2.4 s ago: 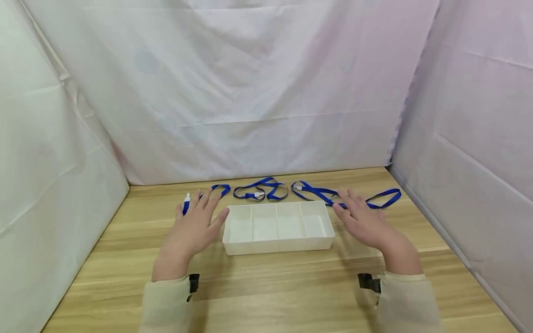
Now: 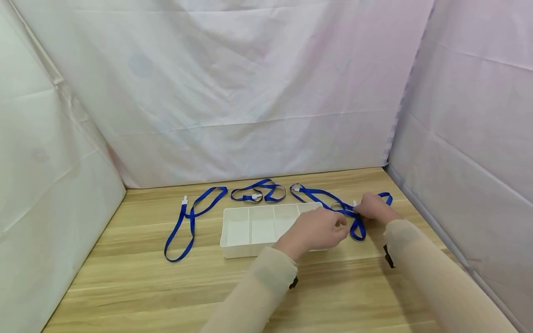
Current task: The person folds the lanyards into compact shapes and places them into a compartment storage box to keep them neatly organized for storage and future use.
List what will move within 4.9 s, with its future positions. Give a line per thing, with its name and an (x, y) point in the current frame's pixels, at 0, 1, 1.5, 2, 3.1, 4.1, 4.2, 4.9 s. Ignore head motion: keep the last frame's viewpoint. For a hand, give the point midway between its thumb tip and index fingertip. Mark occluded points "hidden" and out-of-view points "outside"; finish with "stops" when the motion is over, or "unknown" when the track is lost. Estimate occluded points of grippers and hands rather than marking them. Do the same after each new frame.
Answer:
blue lanyard with white clip: hidden (331, 203) (322, 209) (309, 210) (304, 238) (297, 229) (303, 224) (318, 207)

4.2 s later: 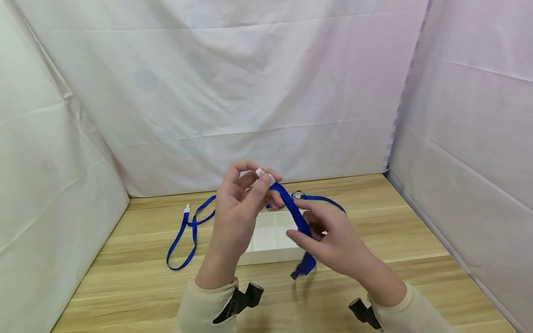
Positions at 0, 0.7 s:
blue lanyard with white clip: (301, 227) (316, 210)
left hand: (266, 175) (268, 187)
right hand: (289, 221) (320, 207)

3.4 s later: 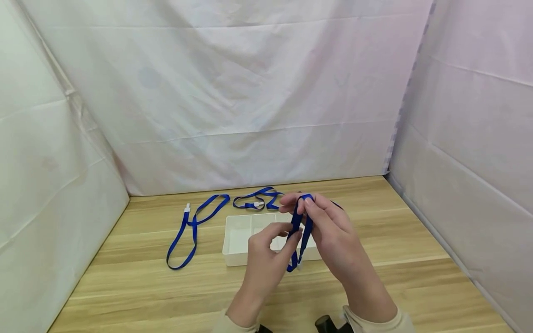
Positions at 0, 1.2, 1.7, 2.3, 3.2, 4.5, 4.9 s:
blue lanyard with white clip: (300, 230) (299, 230) (301, 231) (301, 232) (300, 225) (293, 228) (279, 231)
left hand: (302, 233) (305, 242) (305, 245) (307, 244) (305, 241) (300, 241) (285, 227)
right hand: (303, 209) (293, 207) (295, 205) (295, 204) (294, 199) (295, 205) (288, 246)

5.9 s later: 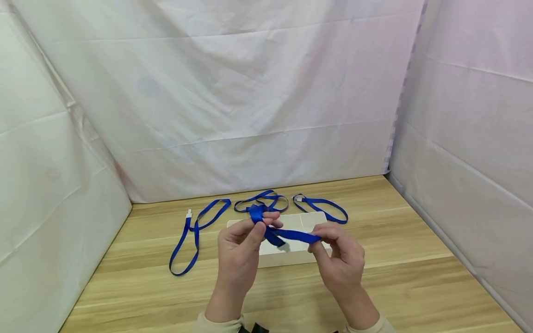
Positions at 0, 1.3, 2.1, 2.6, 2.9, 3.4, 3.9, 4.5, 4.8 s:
blue lanyard with white clip: (274, 230) (267, 227) (267, 225) (260, 223) (262, 224) (266, 228) (268, 229) (255, 229) (261, 227)
left hand: (267, 222) (263, 212) (261, 211) (255, 209) (259, 212) (265, 216) (269, 213) (229, 198) (234, 201)
right hand: (311, 239) (298, 260) (300, 254) (292, 255) (287, 260) (287, 251) (275, 257) (286, 266) (293, 264)

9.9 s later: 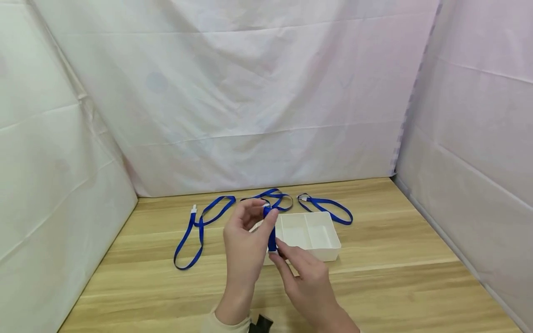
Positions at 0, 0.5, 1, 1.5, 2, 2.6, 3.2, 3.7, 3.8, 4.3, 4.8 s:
blue lanyard with white clip: (272, 230) (271, 231) (275, 236) (278, 240) (285, 235) (288, 235) (292, 238) (292, 239) (293, 239) (315, 218) (323, 223)
left hand: (271, 209) (265, 205) (270, 211) (277, 216) (285, 224) (286, 229) (292, 236) (291, 237) (288, 236) (256, 232) (239, 230)
right hand: (273, 251) (274, 251) (280, 258) (278, 265) (284, 249) (291, 235) (292, 241) (292, 244) (294, 242) (316, 220) (324, 227)

